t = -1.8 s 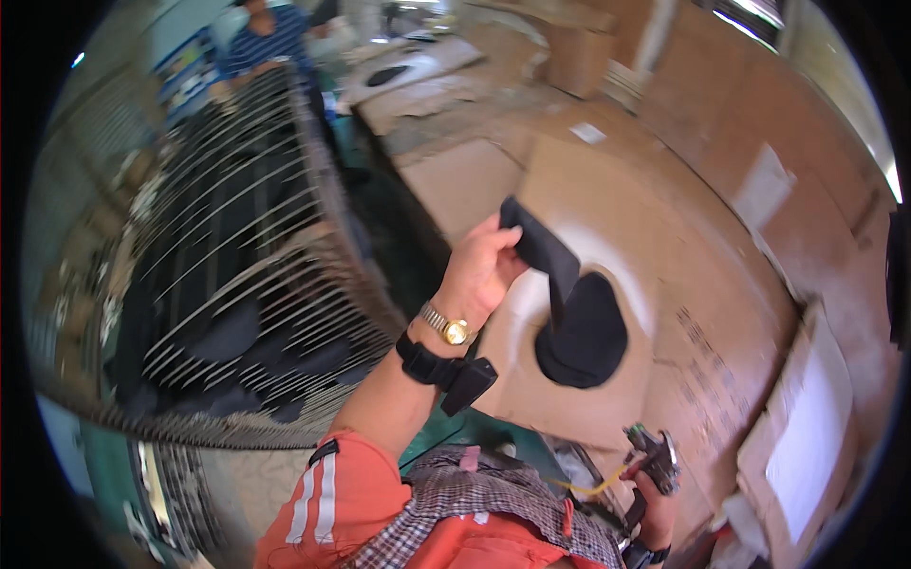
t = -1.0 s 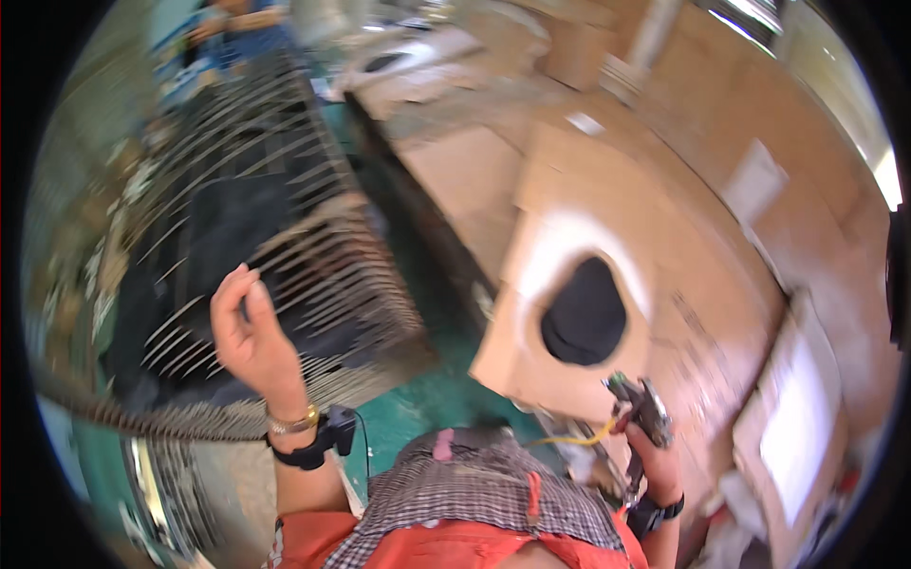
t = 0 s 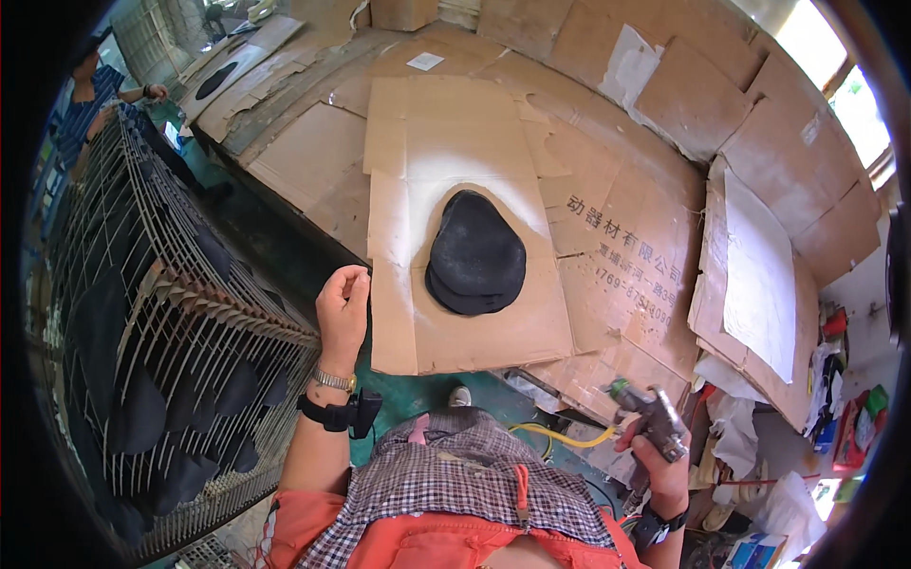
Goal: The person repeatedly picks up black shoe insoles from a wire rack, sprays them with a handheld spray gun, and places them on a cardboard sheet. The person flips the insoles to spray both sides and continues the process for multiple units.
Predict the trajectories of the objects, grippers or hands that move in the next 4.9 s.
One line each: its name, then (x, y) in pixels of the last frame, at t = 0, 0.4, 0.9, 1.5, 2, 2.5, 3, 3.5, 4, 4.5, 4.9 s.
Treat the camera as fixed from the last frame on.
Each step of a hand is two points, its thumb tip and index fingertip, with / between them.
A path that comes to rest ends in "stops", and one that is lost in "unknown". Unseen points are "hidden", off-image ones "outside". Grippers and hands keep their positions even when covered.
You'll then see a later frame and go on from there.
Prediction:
metal spray gun: (655, 418) (660, 387) (660, 410) (671, 400) (653, 374) (587, 338) (528, 326) (609, 368) (655, 405) (639, 416) (638, 410)
black fabric pad: (477, 250) (477, 250) (479, 253) (481, 252) (504, 207) (351, 99) (93, 219) (102, 228) stops
left hand: (363, 275)/(365, 274) (415, 282)/(415, 277) (436, 274)/(431, 264) (446, 269)/(443, 262) (488, 193)/(491, 174) (265, 81)/(262, 65) (100, 213)/(111, 199) (206, 187)/(216, 184) (301, 257)/(311, 249) (342, 266)/(348, 259) (385, 266)/(381, 258)
right hand: (635, 439)/(641, 406) (638, 410)/(646, 376) (644, 429)/(643, 400) (659, 416)/(657, 388) (639, 396)/(637, 378) (579, 356)/(572, 329) (523, 347)/(512, 337) (597, 386)/(595, 367) (634, 423)/(639, 395) (626, 432)/(625, 417) (623, 430)/(621, 401)

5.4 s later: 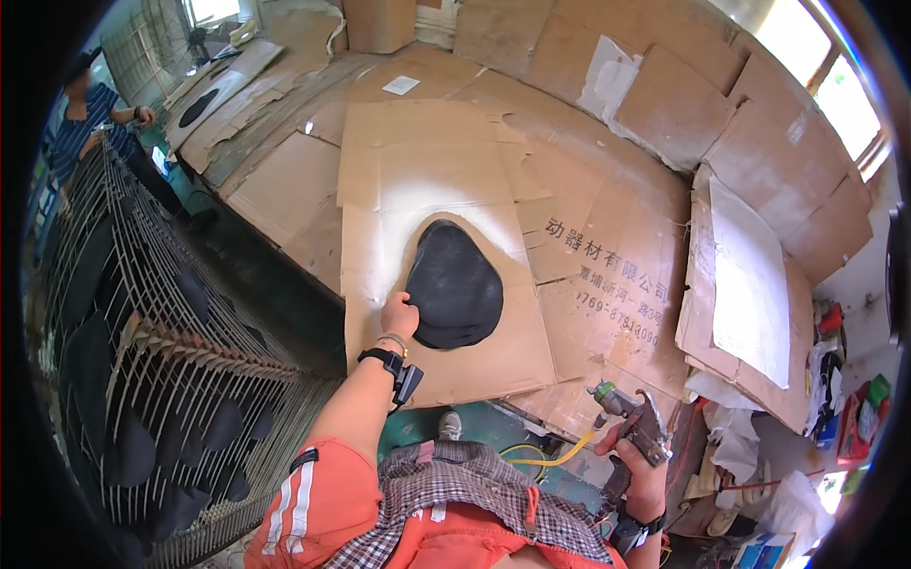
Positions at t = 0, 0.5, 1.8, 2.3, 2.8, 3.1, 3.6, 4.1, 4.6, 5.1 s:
metal spray gun: (639, 422) (648, 412) (489, 348) (397, 397) (533, 408) (604, 411) (613, 409) (633, 402) (629, 439) (648, 443)
black fabric pad: hidden hidden (450, 300) (450, 300) (450, 300) (450, 300) (469, 282) (457, 282) stops
right hand: (618, 445)/(620, 421) (629, 431)/(626, 412) (493, 377)/(478, 357) (398, 426)/(385, 398) (516, 439)/(519, 393) (582, 435)/(593, 398) (591, 429)/(603, 397) (610, 427)/(618, 385) (613, 462)/(616, 418) (622, 467)/(629, 424)

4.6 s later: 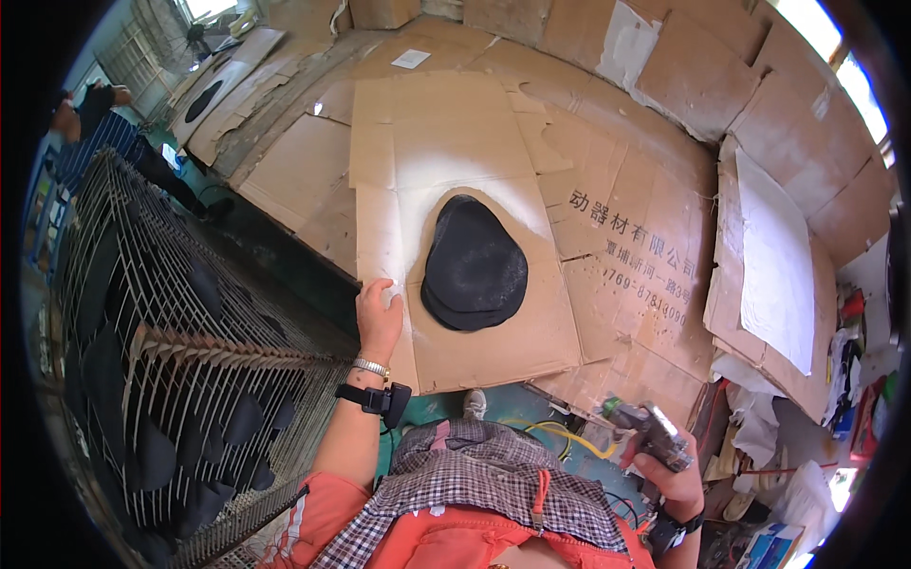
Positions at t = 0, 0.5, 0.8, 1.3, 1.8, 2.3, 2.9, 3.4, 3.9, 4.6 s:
metal spray gun: (653, 432) (673, 439) (672, 409) (665, 441) (683, 425) (602, 351) (507, 274) (459, 323) (427, 341) (492, 360)
black fabric pad: (475, 262) (475, 262) (475, 262) (479, 261) (478, 261) (483, 244) (419, 125) hidden hidden hidden
left hand: (396, 298)/(390, 284) (406, 298)/(401, 287) (417, 288)/(414, 280) (433, 283)/(430, 276) (436, 274)/(433, 275) (469, 238)/(471, 226) (369, 119)/(367, 103) unknown
right hand: (636, 457)/(642, 410) (645, 463)/(654, 416) (644, 437)/(653, 397) (648, 460)/(653, 418) (661, 450)/(666, 411) (586, 373)/(586, 344) (503, 283)/(500, 286) (462, 340)/(454, 332) (423, 361)/(419, 344) (484, 388)/(479, 346)

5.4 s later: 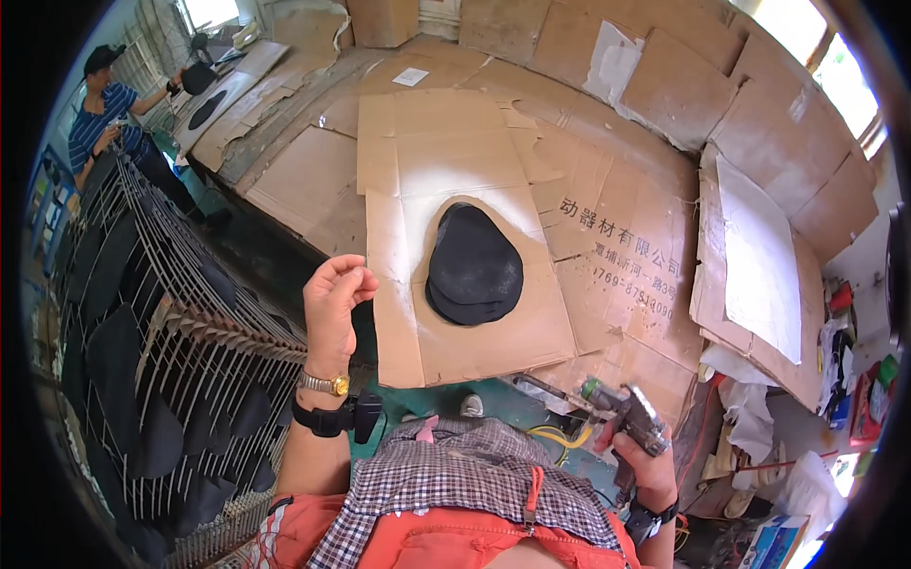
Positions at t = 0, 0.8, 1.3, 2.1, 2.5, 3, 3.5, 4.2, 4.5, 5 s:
metal spray gun: (631, 414) (642, 409) (659, 392) (665, 384) (651, 371) (617, 369) (599, 303) (590, 314) (574, 319) (643, 376)
black fabric pad: (475, 262) (475, 262) (475, 262) (479, 260) (484, 247) (507, 184) (514, 197) (436, 155) (392, 196) (356, 242)
left hand: (357, 269)/(361, 261) (397, 289)/(400, 285) (430, 291)/(429, 283) (437, 277)/(434, 273) (467, 242)/(463, 232) (489, 164)/(490, 146) (494, 186)/(491, 169) (359, 172)/(372, 150) (300, 214)/(314, 191) (297, 242)/(303, 207)
right hand: (615, 437)/(622, 395) (628, 430)/(632, 392) (639, 408)/(640, 388) (652, 393)/(650, 368) (640, 384)/(643, 351) (606, 389)/(607, 351) (552, 306)/(559, 273) (540, 309)/(550, 282) (567, 353)/(580, 320) (623, 404)/(630, 358)

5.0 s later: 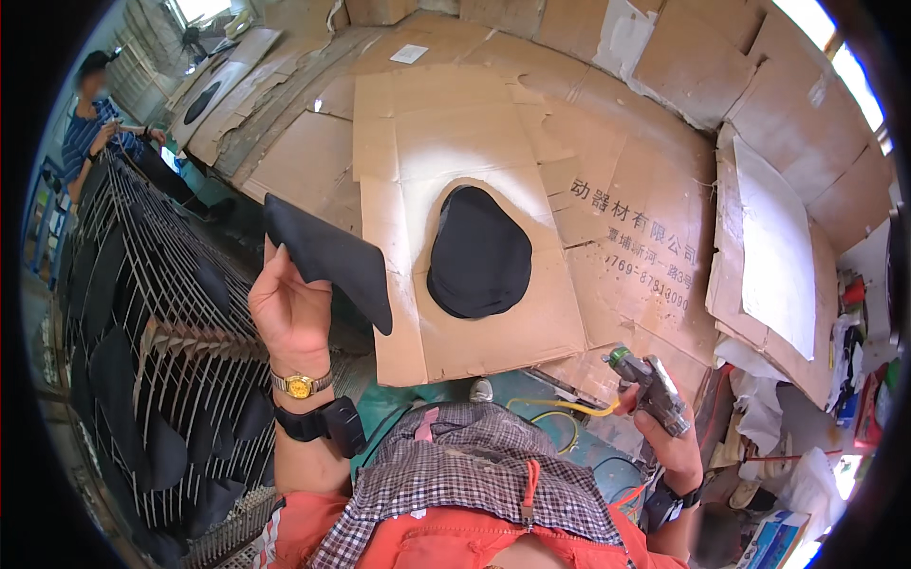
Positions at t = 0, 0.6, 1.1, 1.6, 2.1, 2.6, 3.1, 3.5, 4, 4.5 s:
metal spray gun: (656, 390) (667, 436) (662, 439) (664, 435) (684, 442) (699, 434) (566, 332) (444, 328) (347, 351) (319, 349)
black fabric pad: (333, 257) (320, 261) (308, 258) (318, 253) (320, 251) (321, 236) (54, 253) hidden hidden hidden
right hand: (633, 417)/(644, 366) (640, 459)/(660, 409) (636, 460)/(657, 411) (636, 461)/(661, 407) (660, 465)/(681, 416) (677, 458)/(691, 410) (563, 354)/(551, 342) (453, 350)/(425, 328) (364, 372)/(343, 350) (329, 371)/(328, 349)

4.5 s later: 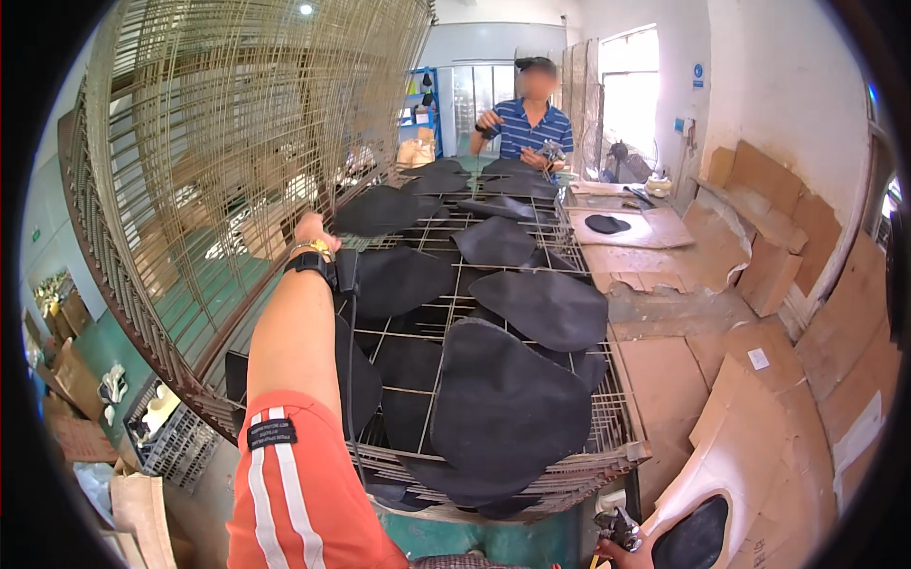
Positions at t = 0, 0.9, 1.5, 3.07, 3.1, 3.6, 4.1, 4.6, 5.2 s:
metal spray gun: (618, 528) outside hidden hidden hidden outside (700, 568) outside hidden
black fabric pad: (692, 535) (692, 535) (692, 541) (687, 542) (686, 542) (718, 539) (771, 501) (380, 353) (582, 448)
left hand: (319, 199)/(317, 198) (633, 542)/(637, 534) outside/(677, 566) (651, 542)/(653, 535) (651, 541)/(652, 534) (717, 525)/(718, 524) (766, 479)/(776, 476) (293, 411)/(303, 387) (567, 508)/(557, 482)
right hand: (605, 542)/(610, 528) outside unknown

